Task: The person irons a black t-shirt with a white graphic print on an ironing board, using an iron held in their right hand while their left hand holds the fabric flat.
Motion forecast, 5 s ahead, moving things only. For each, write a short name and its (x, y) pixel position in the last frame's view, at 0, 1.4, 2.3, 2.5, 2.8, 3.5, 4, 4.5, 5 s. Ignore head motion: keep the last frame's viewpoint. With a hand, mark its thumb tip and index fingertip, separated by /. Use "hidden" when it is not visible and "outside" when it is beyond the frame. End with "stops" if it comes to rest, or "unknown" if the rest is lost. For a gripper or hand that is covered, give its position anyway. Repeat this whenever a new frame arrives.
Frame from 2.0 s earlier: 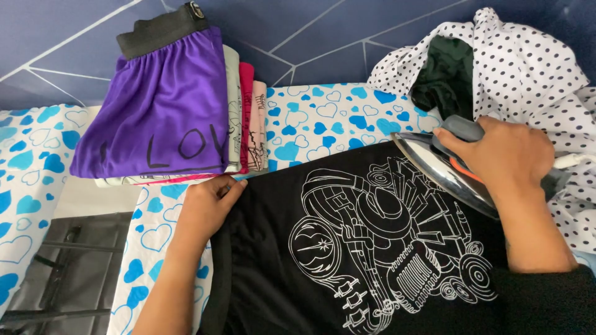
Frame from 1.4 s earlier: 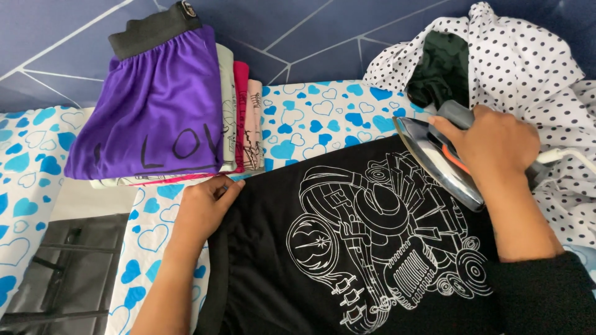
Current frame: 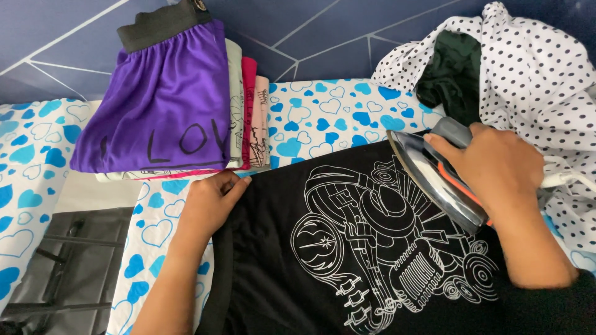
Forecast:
steam iron with grey handle and orange trim: (447, 175) (441, 174) (465, 180) (470, 180) (471, 179) (474, 175) (470, 175) (468, 172) (465, 168)
right hand: (428, 133)/(472, 151) (415, 140)/(455, 154) (440, 147)/(481, 169) (449, 143)/(489, 170) (448, 144)/(487, 161) (456, 136)/(495, 157) (452, 130)/(496, 156) (449, 128)/(494, 148) (449, 123)/(492, 144)

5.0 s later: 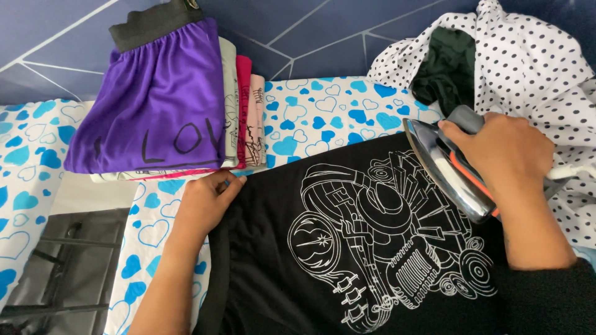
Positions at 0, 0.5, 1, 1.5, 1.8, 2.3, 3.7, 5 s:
steam iron with grey handle and orange trim: (458, 165) (445, 167) (431, 175) (419, 181) (407, 166) (403, 171) (372, 193) (365, 199)
left hand: (242, 180)/(236, 192) (242, 181)/(237, 192) (242, 180)/(236, 191) (245, 179)/(239, 187) (245, 176)/(237, 189) (245, 192)/(220, 214) (240, 187)/(232, 191) (241, 182)/(238, 184)
right hand: (441, 120)/(485, 141) (423, 130)/(465, 148) (409, 150)/(446, 159) (395, 167)/(436, 167) (377, 149)/(409, 154) (374, 148)/(415, 144) (339, 187)/(368, 167) (343, 200)/(372, 171)

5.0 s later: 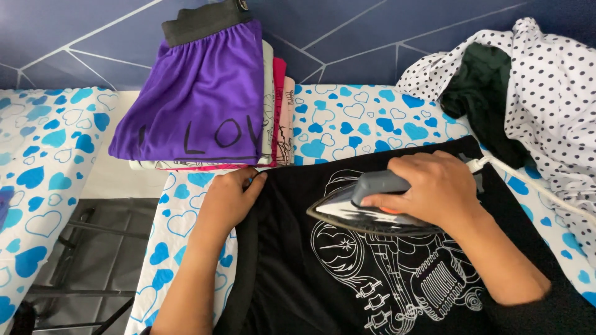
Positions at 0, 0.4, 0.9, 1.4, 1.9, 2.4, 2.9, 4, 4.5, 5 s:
steam iron with grey handle and orange trim: (387, 204) (369, 197) (369, 204) (383, 196) (419, 188) (432, 186) (404, 186) (385, 191) (436, 184) (438, 186)
left hand: (265, 178)/(260, 181) (267, 179)/(260, 178) (267, 182)/(261, 182) (267, 182)/(255, 185) (269, 180)/(257, 185) (263, 176)/(254, 191) (258, 177)/(253, 186) (261, 176)/(255, 186) (260, 176)/(247, 193) (259, 176)/(247, 194)
right hand: (365, 204)/(395, 177) (344, 190)/(379, 169) (342, 207)/(375, 177) (354, 192)/(389, 167) (395, 176)/(436, 174) (412, 174)/(447, 173) (380, 178)/(412, 158) (360, 183)/(397, 162) (414, 163)/(450, 173) (418, 169)/(452, 175)

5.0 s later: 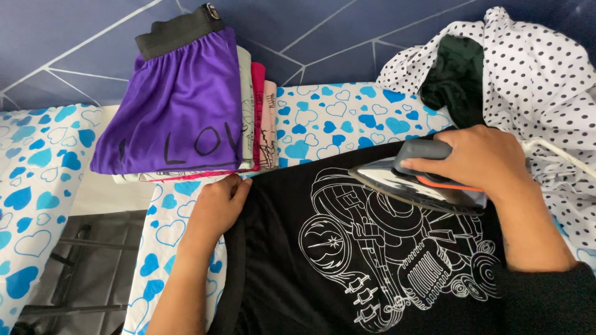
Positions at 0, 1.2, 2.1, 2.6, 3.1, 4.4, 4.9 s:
steam iron with grey handle and orange trim: (425, 180) (443, 226) (437, 179) (449, 233) (478, 255) (397, 232) (375, 229)
left hand: (248, 182)/(237, 200) (248, 182)/(239, 199) (248, 180)/(243, 185) (254, 235)/(228, 195) (245, 227)/(252, 210) (244, 229)/(254, 214) (238, 224)/(250, 211)
right hand: (403, 164)/(438, 168) (426, 221)/(463, 217) (411, 151)/(450, 171) (438, 230)/(468, 211) (476, 261)/(488, 221) (376, 232)/(410, 211) (349, 224)/(385, 210)

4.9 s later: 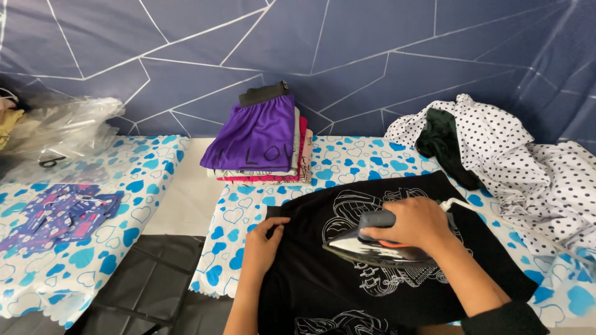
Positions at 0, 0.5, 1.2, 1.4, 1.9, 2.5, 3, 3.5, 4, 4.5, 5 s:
steam iron with grey handle and orange trim: (384, 239) (367, 238) (354, 219) (351, 224) (350, 220) (355, 224) (407, 220) (423, 216) (436, 212) (454, 233) (455, 209)
left hand: (280, 226)/(289, 220) (281, 231)/(289, 211) (294, 223)/(293, 207) (290, 221)/(295, 204) (290, 222)/(295, 205) (293, 221)/(293, 204) (292, 220)/(292, 201) (288, 217)/(290, 200) stops
right hand: (364, 232)/(392, 228) (344, 231)/(370, 220) (331, 205)/(358, 200) (329, 213)/(356, 206) (327, 204)/(352, 201) (334, 211)/(360, 208) (386, 205)/(418, 201) (398, 195)/(432, 197) (413, 184)/(448, 202) (432, 203)/(467, 219) (435, 175)/(472, 198)

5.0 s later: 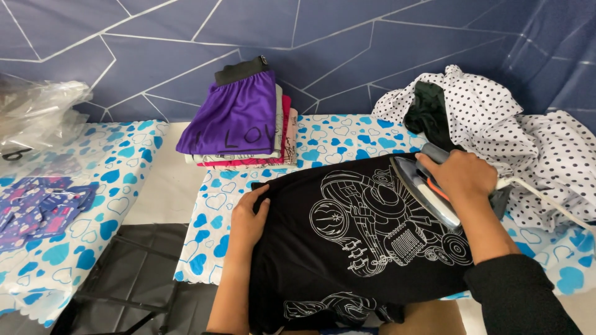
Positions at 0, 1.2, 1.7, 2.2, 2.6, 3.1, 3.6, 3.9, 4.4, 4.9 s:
steam iron with grey handle and orange trim: (436, 186) (453, 202) (451, 205) (451, 195) (455, 225) (444, 225) (428, 240) (410, 241) (377, 227) (355, 222)
right hand: (416, 152)/(454, 174) (439, 167)/(475, 182) (435, 172)/(471, 186) (433, 164)/(469, 175) (432, 195)/(471, 202) (424, 209)/(456, 208) (412, 235)/(434, 214) (396, 239)/(418, 217) (360, 221)/(385, 204) (337, 216)/(364, 200)

